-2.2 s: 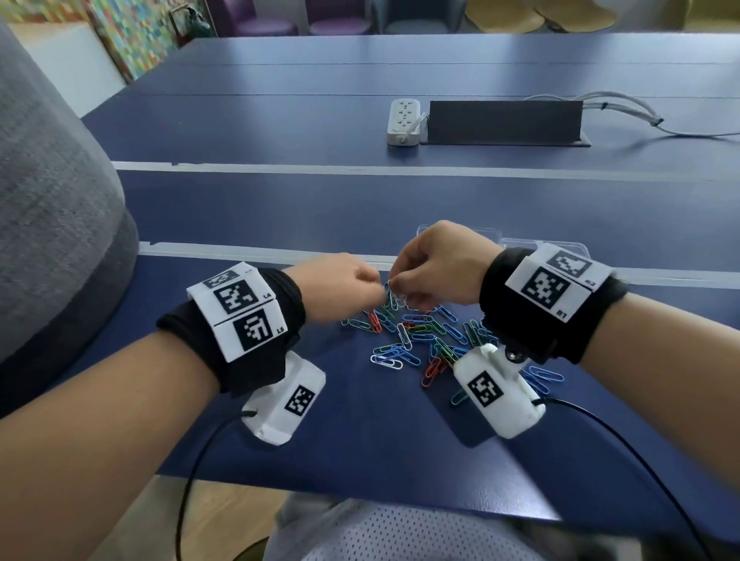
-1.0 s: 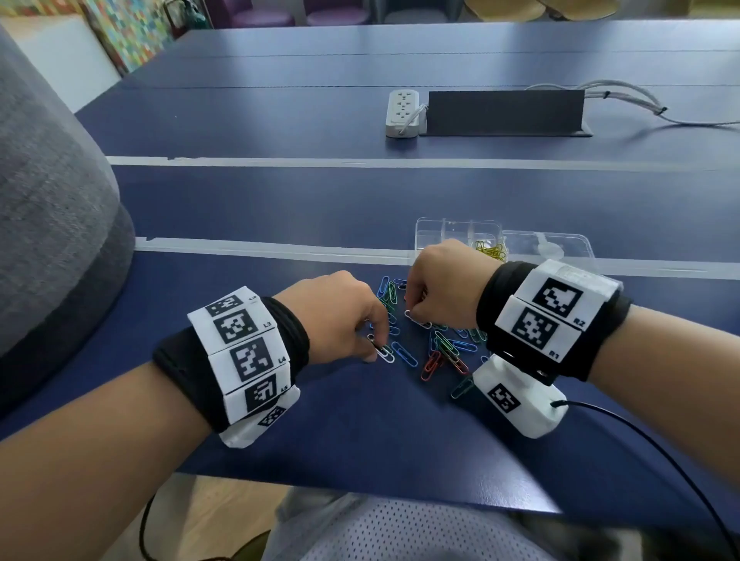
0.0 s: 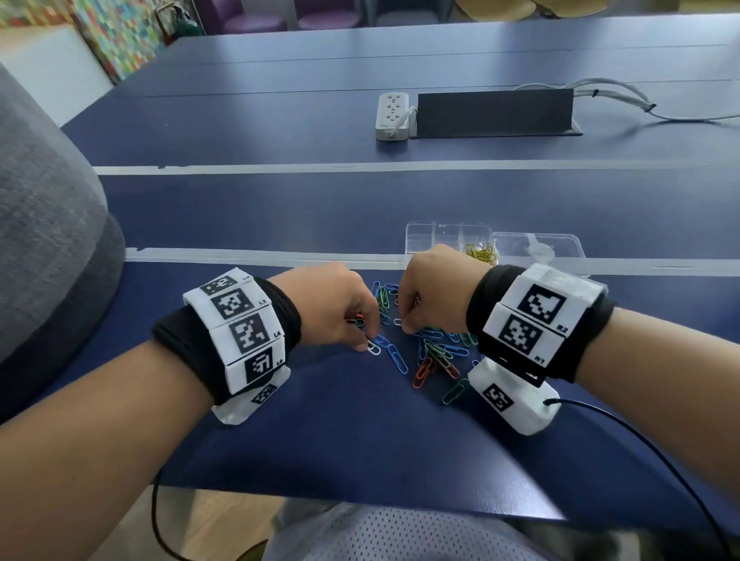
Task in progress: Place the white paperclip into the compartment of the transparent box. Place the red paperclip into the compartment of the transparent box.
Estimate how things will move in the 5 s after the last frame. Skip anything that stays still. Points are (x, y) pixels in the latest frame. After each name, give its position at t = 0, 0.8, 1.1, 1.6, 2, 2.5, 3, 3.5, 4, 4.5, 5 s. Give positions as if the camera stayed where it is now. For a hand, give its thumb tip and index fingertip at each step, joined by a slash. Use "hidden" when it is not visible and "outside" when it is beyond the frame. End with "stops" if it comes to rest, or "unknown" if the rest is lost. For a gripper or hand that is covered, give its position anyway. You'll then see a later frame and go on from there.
white paperclip: (398, 322) (448, 284) hidden hidden hidden hidden hidden hidden hidden hidden hidden
left hand: (376, 344)/(380, 334) (396, 276)/(371, 294) (442, 245)/(427, 251) (453, 223)/(439, 226) (451, 245)/(469, 237) (446, 241)/(483, 238) (462, 247)/(485, 238) (416, 292)/(423, 292) (368, 315)/(369, 311) (358, 297)/(381, 300) (361, 296)/(368, 294)
right hand: (396, 326)/(397, 318) (439, 267)/(423, 272) (460, 239)/(450, 236) (467, 221)/(439, 216) (483, 211)/(461, 209) (520, 265)/(515, 272) (515, 288)/(503, 292) (533, 310)/(505, 322) (510, 339)/(511, 338) (468, 313)/(449, 329) (434, 364)/(458, 368)

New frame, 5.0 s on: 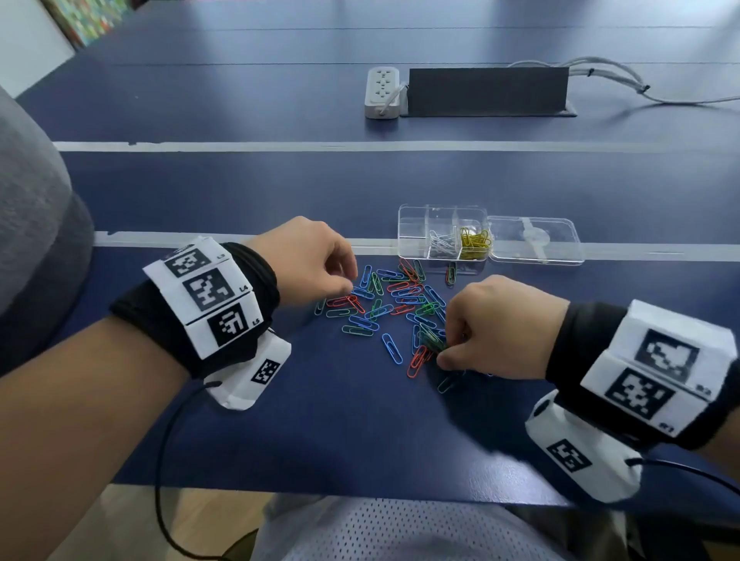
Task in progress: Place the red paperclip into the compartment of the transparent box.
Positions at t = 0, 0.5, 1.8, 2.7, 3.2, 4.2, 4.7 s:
left hand: (352, 282)/(359, 280) (343, 293)/(344, 300) (363, 259)/(361, 266) (429, 197)/(440, 184) (418, 191)/(432, 184) (395, 277)/(389, 277) (379, 283)/(377, 286)
right hand: (429, 352)/(453, 355) (460, 328)/(454, 326) (445, 251)/(419, 249) (443, 168)/(431, 186) (455, 183)/(433, 196) (406, 260)/(417, 266) (441, 273)/(441, 274)

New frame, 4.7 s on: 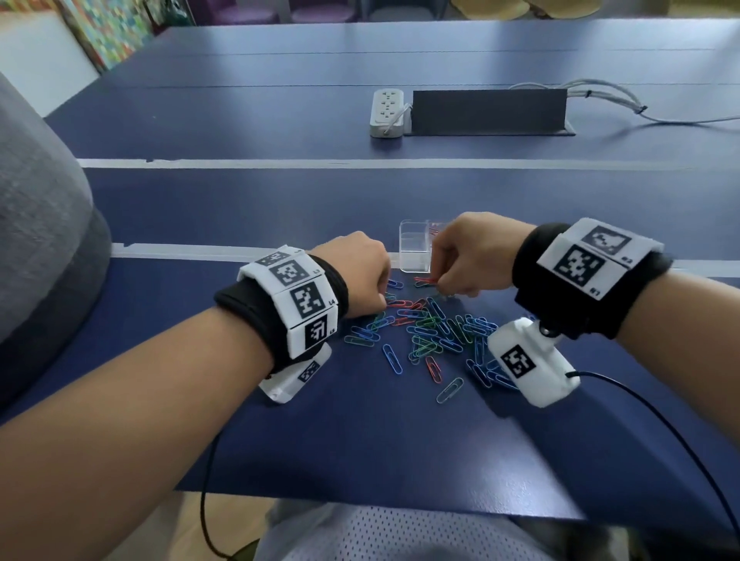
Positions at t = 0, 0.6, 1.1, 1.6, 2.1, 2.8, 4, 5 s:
left hand: (381, 295)/(379, 298) (409, 304)/(412, 301) (401, 285)/(405, 294) (398, 284)/(404, 287) (375, 279)/(389, 278) (386, 289)/(384, 295) (376, 277)/(375, 281) (418, 327)/(395, 326)
right hand: (441, 285)/(441, 287) (449, 281)/(463, 283) (498, 286)/(503, 285) (470, 282)/(450, 279) (464, 293)/(459, 290) (421, 289)/(416, 295) (399, 294)/(417, 296) (430, 253)/(471, 284)

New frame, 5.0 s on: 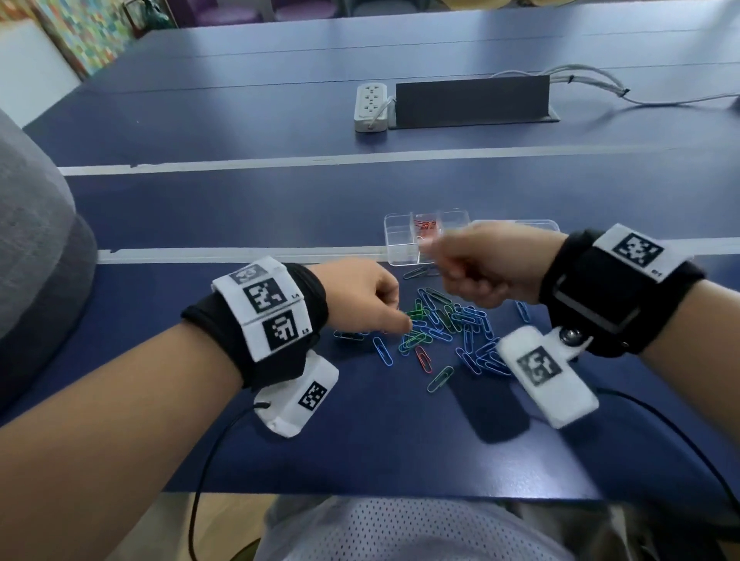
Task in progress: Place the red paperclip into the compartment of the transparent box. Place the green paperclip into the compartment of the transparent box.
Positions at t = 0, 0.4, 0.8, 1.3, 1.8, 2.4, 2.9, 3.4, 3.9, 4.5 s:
red paperclip: (423, 359) (423, 359) (423, 359) (423, 359) (423, 359) hidden hidden (434, 226) hidden hidden
left hand: (406, 319)/(383, 318) (394, 307)/(390, 315) (415, 243)/(418, 247) (435, 219)/(440, 209) (399, 225)/(403, 209) (348, 364)/(356, 369) (345, 351)/(342, 360) (437, 219)/(437, 221) (441, 219)/(439, 224) (426, 268)/(418, 262)
right hand: (414, 244)/(455, 272) (404, 356)/(423, 339) (414, 333)/(417, 332) (482, 249)/(467, 255) (426, 198)/(420, 195) (427, 192)/(398, 190) (458, 203)/(428, 214) (481, 275)/(473, 276) (481, 273)/(471, 280) (451, 279)/(457, 281)

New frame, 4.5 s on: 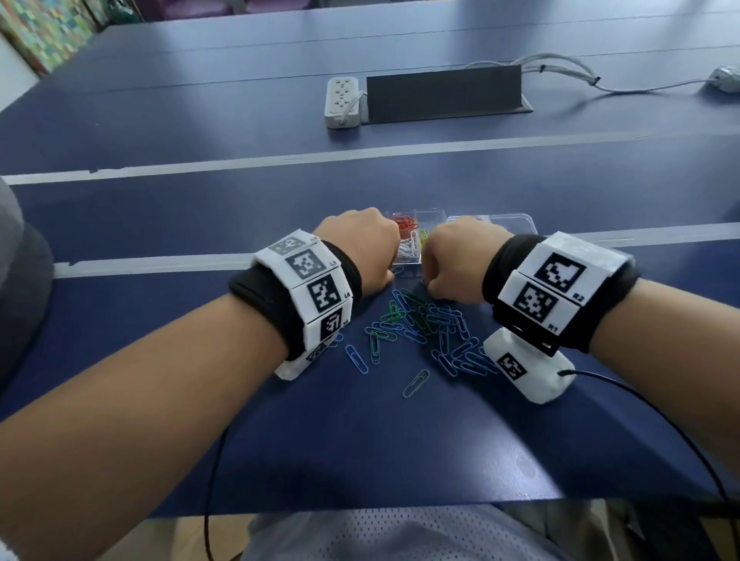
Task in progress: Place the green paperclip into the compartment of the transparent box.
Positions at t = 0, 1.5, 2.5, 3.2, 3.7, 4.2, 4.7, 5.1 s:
green paperclip: hidden hidden (291, 326) (274, 325) (262, 325) (255, 323) (264, 321) (264, 306)
left hand: (400, 269)/(392, 263) (293, 285)/(291, 304) (286, 310)/(269, 314) (283, 316)/(266, 317) (257, 319)/(242, 314) (270, 301)/(248, 308) (264, 321)/(269, 316) (255, 301)/(266, 307)
right hand: (426, 279)/(433, 280) (342, 267)/(353, 279) (312, 295)/(317, 295) (320, 264)/(312, 277) (315, 284)/(309, 290) (302, 281)/(308, 284) (339, 218)/(325, 226) (373, 214)/(368, 206)

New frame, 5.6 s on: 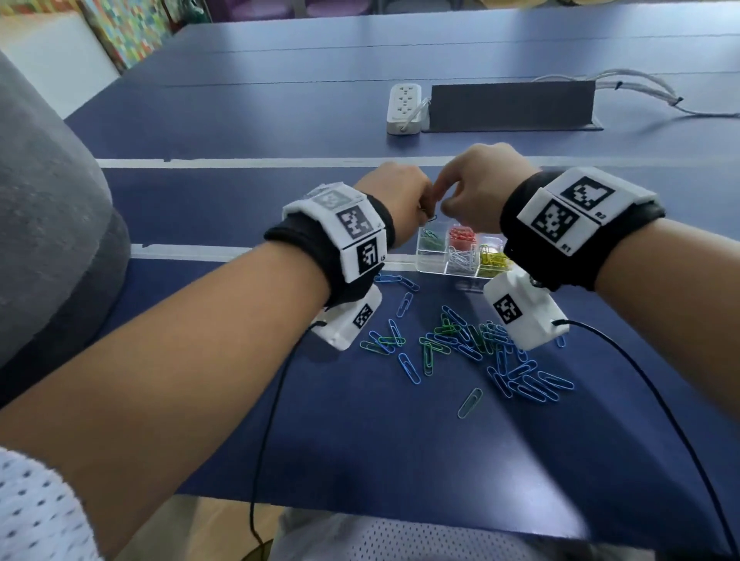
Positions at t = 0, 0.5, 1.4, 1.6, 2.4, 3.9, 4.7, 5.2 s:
left hand: (426, 206)/(436, 207) (435, 225)/(453, 223) (460, 336)/(454, 323) (452, 326)/(448, 324) (447, 294)/(444, 303) (447, 326)/(443, 323) (421, 210)/(428, 209) (438, 222)/(451, 223)
right hand: (450, 198)/(425, 202) (506, 216)/(489, 217) (485, 322)/(484, 312) (474, 335)/(474, 324) (449, 334)/(466, 325) (473, 306)/(470, 311) (456, 196)/(421, 200) (519, 217)/(488, 218)

